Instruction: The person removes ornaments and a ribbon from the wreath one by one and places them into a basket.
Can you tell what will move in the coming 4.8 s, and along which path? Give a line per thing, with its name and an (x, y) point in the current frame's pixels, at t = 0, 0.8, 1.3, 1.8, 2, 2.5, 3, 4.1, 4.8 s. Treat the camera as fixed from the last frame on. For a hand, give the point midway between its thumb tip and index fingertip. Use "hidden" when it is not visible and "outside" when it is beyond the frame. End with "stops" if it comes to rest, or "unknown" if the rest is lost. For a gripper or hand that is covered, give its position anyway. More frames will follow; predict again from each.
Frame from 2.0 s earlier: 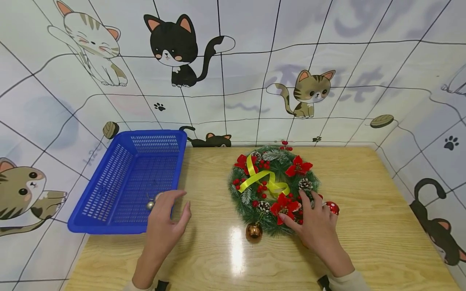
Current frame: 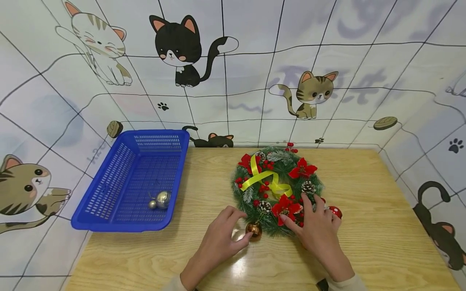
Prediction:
shiny copper ball ornament: (253, 231) (252, 230) (251, 229) (249, 228) (249, 228) (246, 226) (247, 224) (231, 213) (206, 203)
matte orange-gold ball ornament: hidden (306, 245) (307, 246) (306, 246) (303, 248) (293, 253) stops
left hand: (252, 227) (257, 231) (256, 230) (256, 229) (256, 229) (254, 227) (253, 226) (237, 215) (211, 204)

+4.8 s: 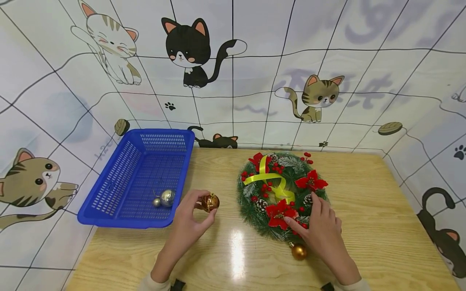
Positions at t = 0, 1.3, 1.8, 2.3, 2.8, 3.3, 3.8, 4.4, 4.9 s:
shiny copper ball ornament: (210, 202) (180, 196) (167, 196) (157, 197) (146, 198) (145, 198) (144, 199) (142, 201) (157, 199)
left hand: (216, 203) (185, 199) (173, 198) (164, 199) (154, 199) (151, 199) (148, 200) (147, 199) (148, 203)

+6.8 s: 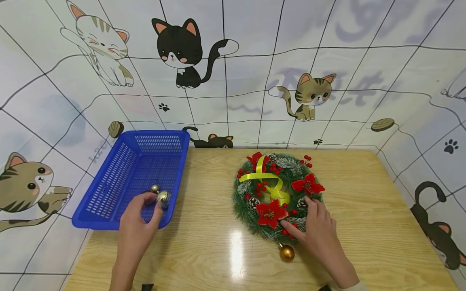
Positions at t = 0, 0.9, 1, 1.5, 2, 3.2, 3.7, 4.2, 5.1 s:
matte orange-gold ball ornament: (287, 253) (287, 253) (287, 253) (283, 254) (281, 254) (277, 253) (276, 252) (272, 252) (267, 251)
left hand: (159, 201) (176, 203) (180, 204) (189, 206) (198, 209) (226, 222) (229, 224) (234, 227) (244, 236)
right hand: (298, 210) (297, 211) (297, 211) (296, 212) (295, 213) (293, 211) (297, 207) (300, 203) (305, 201)

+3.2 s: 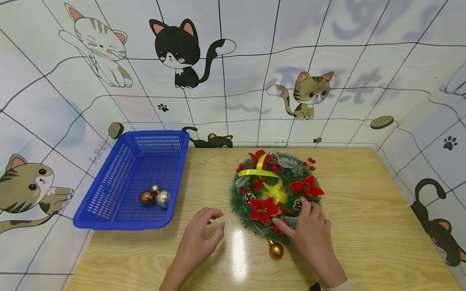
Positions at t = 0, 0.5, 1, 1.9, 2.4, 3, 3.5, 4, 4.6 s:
matte orange-gold ball ornament: (276, 251) (274, 250) (270, 251) (265, 250) (262, 250) (258, 250) (256, 249) stops
left hand: (226, 221) (229, 223) (234, 226) (244, 234) (249, 240) (254, 244) (256, 248) stops
right hand: (293, 209) (297, 205) (299, 202) (304, 199) (302, 203) (300, 207) stops

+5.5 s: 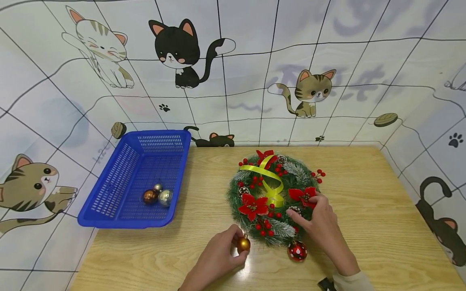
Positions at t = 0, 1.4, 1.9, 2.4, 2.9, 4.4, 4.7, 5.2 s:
matte orange-gold ball ornament: (244, 243) (200, 212) (178, 203) (168, 201) (153, 198) (139, 203) stops
left hand: (248, 246) (204, 216) (183, 205) (172, 203) (157, 202) (141, 204) stops

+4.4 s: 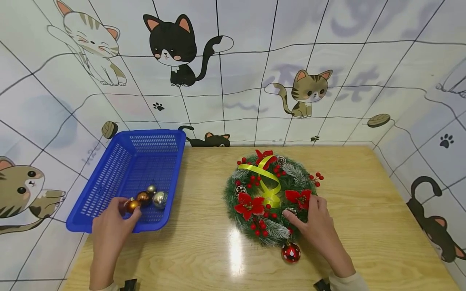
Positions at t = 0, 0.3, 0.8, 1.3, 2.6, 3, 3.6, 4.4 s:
left hand: (135, 207) (136, 207) (137, 207) (137, 205) (152, 200) (170, 203) (189, 211) (225, 226)
right hand: (301, 203) (301, 203) (301, 203) (301, 204) (299, 212) (298, 210) stops

